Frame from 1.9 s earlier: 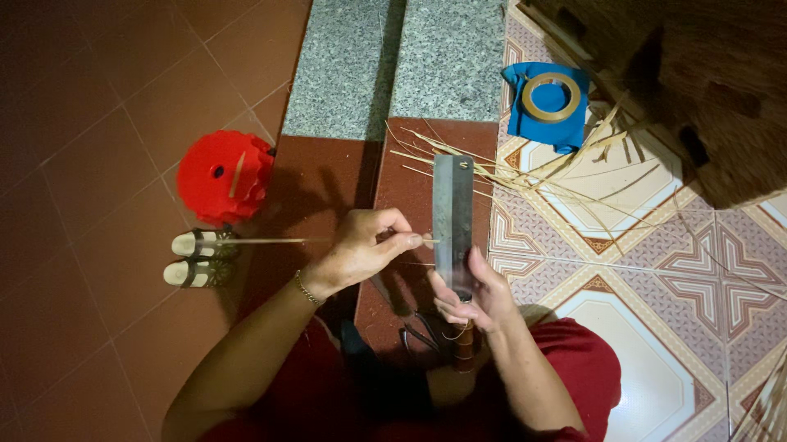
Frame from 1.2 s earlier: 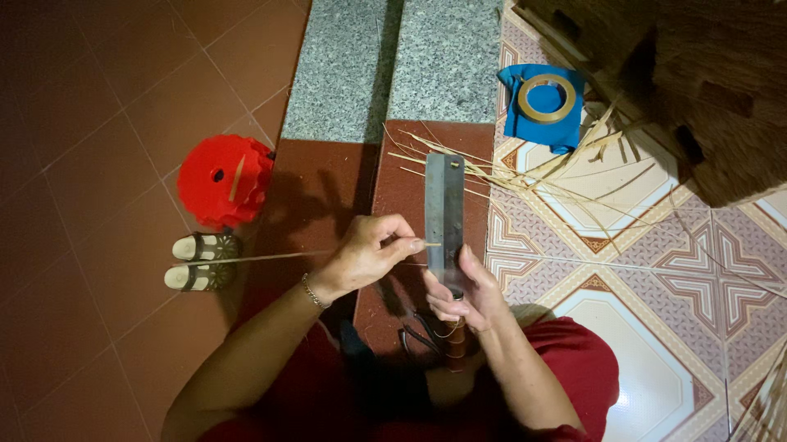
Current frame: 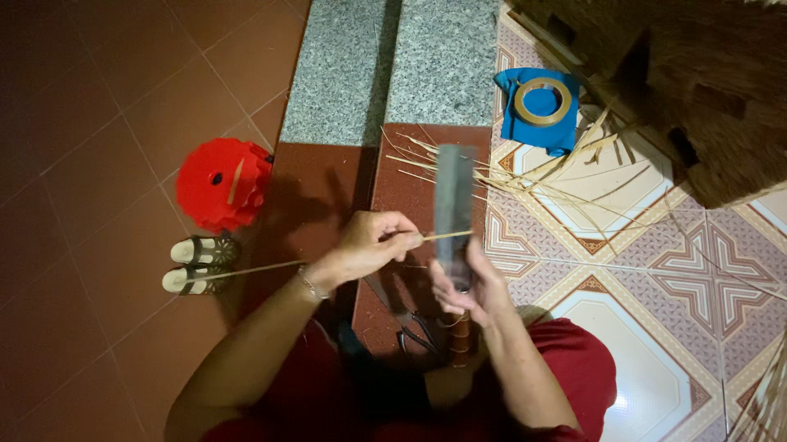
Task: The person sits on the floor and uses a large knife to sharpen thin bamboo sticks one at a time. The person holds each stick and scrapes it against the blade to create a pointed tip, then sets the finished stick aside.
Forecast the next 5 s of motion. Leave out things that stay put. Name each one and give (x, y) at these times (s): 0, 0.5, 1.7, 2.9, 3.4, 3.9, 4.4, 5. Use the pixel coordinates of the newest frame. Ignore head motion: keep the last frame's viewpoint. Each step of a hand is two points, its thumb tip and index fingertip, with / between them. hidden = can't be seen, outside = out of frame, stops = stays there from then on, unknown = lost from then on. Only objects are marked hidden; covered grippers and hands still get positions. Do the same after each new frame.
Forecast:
large knife with wooden handle: (454, 239) (440, 247) (468, 236) (440, 245) (443, 246) (493, 215) (423, 214) (422, 229)
thin bamboo stick: (322, 259) (342, 252) (376, 236) (398, 241) (418, 245) (447, 194) (416, 270) (410, 245)
left hand: (417, 239)/(414, 243) (420, 243)/(412, 246) (404, 237)/(401, 241) (409, 243)/(405, 246) (411, 247)/(409, 247) (405, 200)/(402, 194) (415, 252)/(422, 264) (397, 269)/(401, 278)
right hand: (479, 230)/(441, 277) (461, 242)/(414, 251) (495, 239)/(440, 231) (462, 244)/(414, 236) (467, 246)/(417, 242) (518, 214)/(470, 205) (433, 237)/(436, 204) (428, 247)/(450, 217)

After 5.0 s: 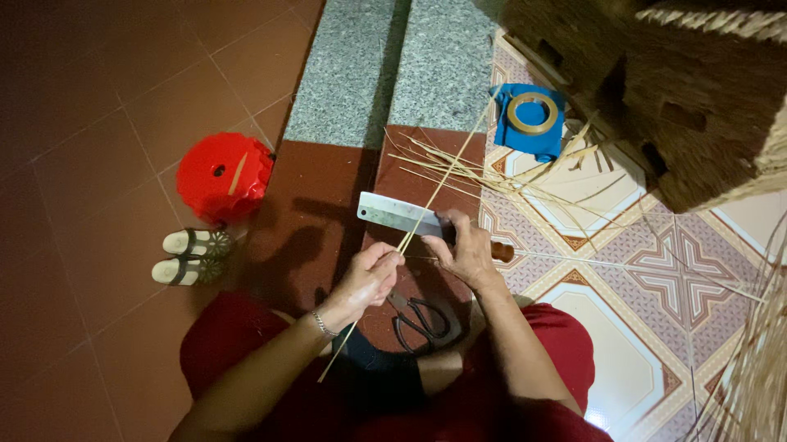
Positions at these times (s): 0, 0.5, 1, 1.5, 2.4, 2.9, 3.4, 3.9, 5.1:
large knife with wooden handle: (421, 222) (483, 187) (586, 205) (671, 278) (472, 240) (480, 242) (441, 252) (470, 249) (457, 267)
thin bamboo stick: (409, 236) (392, 283) (339, 281) (421, 236) (389, 217) (354, 254) (374, 252) (336, 269) (360, 247)
left hand: (397, 257)/(400, 266) (341, 335)/(344, 341) (292, 354)/(303, 356) (407, 240)/(410, 238) (394, 217)/(396, 218) (310, 265)/(313, 262) (398, 248)/(398, 242) (387, 252)/(388, 252) (430, 252)/(427, 252)
right hand: (426, 240)/(446, 212) (484, 207)/(508, 197) (589, 195)/(588, 205) (691, 284)/(666, 274) (477, 245)/(469, 239) (485, 234)/(480, 216) (445, 253)/(439, 230) (475, 251)/(464, 214) (486, 263)/(437, 266)

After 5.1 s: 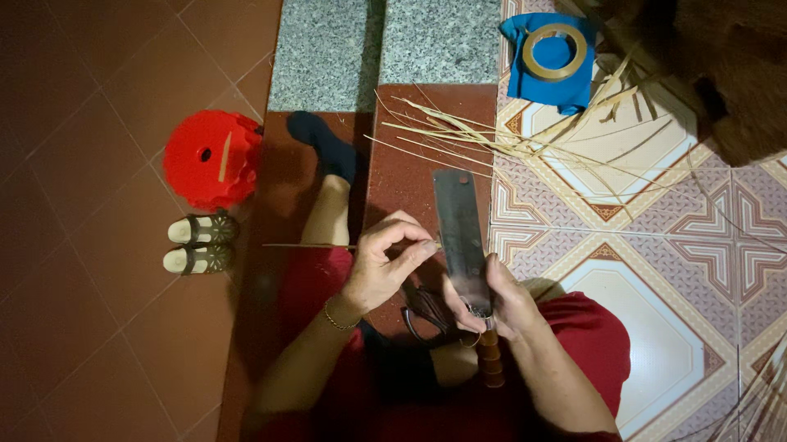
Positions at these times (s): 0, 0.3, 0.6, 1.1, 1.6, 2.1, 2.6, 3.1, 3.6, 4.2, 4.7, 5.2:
large knife with wooden handle: (466, 260) (471, 259) (470, 262) (473, 262) (474, 262) (472, 261) (473, 261) (474, 261) (475, 262) (486, 259) (471, 261) (483, 253)
right hand: (500, 257)/(442, 258) (505, 256)/(443, 249) (504, 262)/(450, 251) (505, 260)/(448, 259) (506, 255)/(445, 264) (504, 257)/(443, 264) (505, 261)/(447, 258) (505, 258)/(447, 266) (504, 251)/(458, 288) (517, 252)/(448, 246) (496, 250)/(439, 268) (509, 241)/(450, 252)

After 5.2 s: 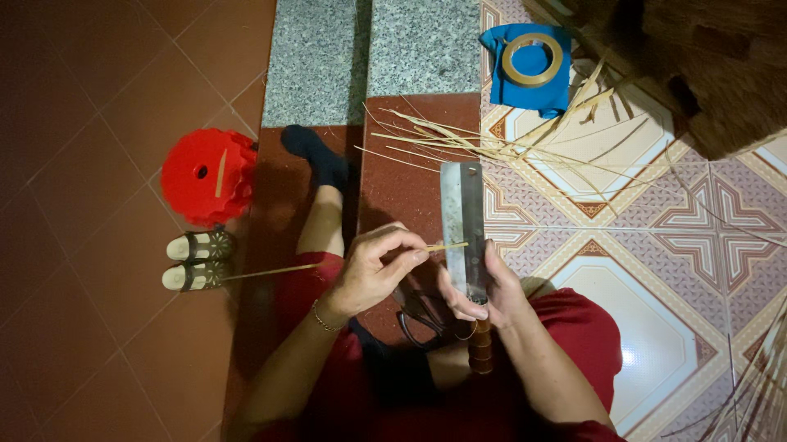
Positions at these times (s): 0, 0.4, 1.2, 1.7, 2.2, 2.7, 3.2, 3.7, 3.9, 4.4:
large knife with wooden handle: (467, 252) (454, 258) (448, 207) (439, 217) (432, 247) stops
thin bamboo stick: (342, 262) (344, 236) (316, 260) (305, 274) (304, 295) (238, 432) outside outside outside outside
left hand: (423, 255)/(423, 250) (420, 258)/(423, 250) (402, 247)/(401, 237) (390, 259)/(393, 246) (388, 282)/(391, 271) outside outside outside outside outside
right hand: (495, 241)/(439, 254) (473, 240)/(432, 267) (442, 205)/(467, 176) (440, 212)/(451, 185) (439, 267)/(426, 263) outside outside outside outside (533, 333)/(523, 344)

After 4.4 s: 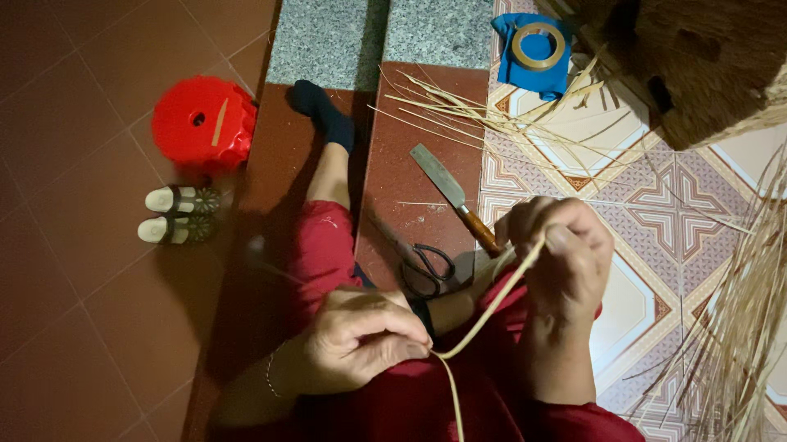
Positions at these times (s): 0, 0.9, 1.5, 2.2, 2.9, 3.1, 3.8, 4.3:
thin bamboo stick: (430, 351) (414, 288) (414, 258) (408, 237) (438, 218) (445, 215) (436, 209) (432, 206)
left hand: (428, 352)/(420, 342) (409, 289)/(405, 279) (405, 257)/(401, 256) (399, 240)/(404, 236) (425, 218)/(425, 216) (426, 217)/(427, 214) (431, 212)/(429, 212) (431, 207)/(433, 205)
right hand: (558, 232)/(544, 248) (458, 278)/(447, 252) (469, 226)/(464, 231) (481, 188)/(478, 196) (447, 219)/(441, 211) (454, 211)/(448, 212) (470, 187)/(465, 199) (470, 176)/(465, 190)

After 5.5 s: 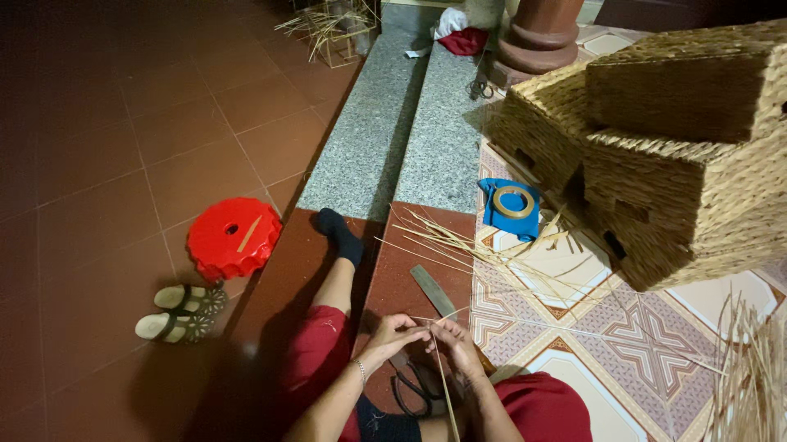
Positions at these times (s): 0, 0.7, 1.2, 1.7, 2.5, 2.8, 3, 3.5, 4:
thin bamboo stick: (433, 328) (418, 327) (413, 323) (420, 328) (430, 330) (412, 340) (415, 339) (419, 336) (470, 315)
left hand: (428, 328)/(425, 330) (420, 326)/(414, 328) (415, 321)/(408, 321) (420, 328)/(413, 330) (426, 335)/(417, 339) (405, 333)/(405, 337) (410, 345)/(413, 343) (385, 351)/(386, 346) (359, 303)/(364, 284)
right hand: (431, 320)/(424, 325) (438, 309)/(435, 314) (432, 309)/(427, 314) (419, 319)/(415, 326) (428, 317)/(423, 323) (408, 330)/(408, 334) (411, 335)/(401, 339) (436, 323)/(431, 312) (485, 307)/(478, 306)

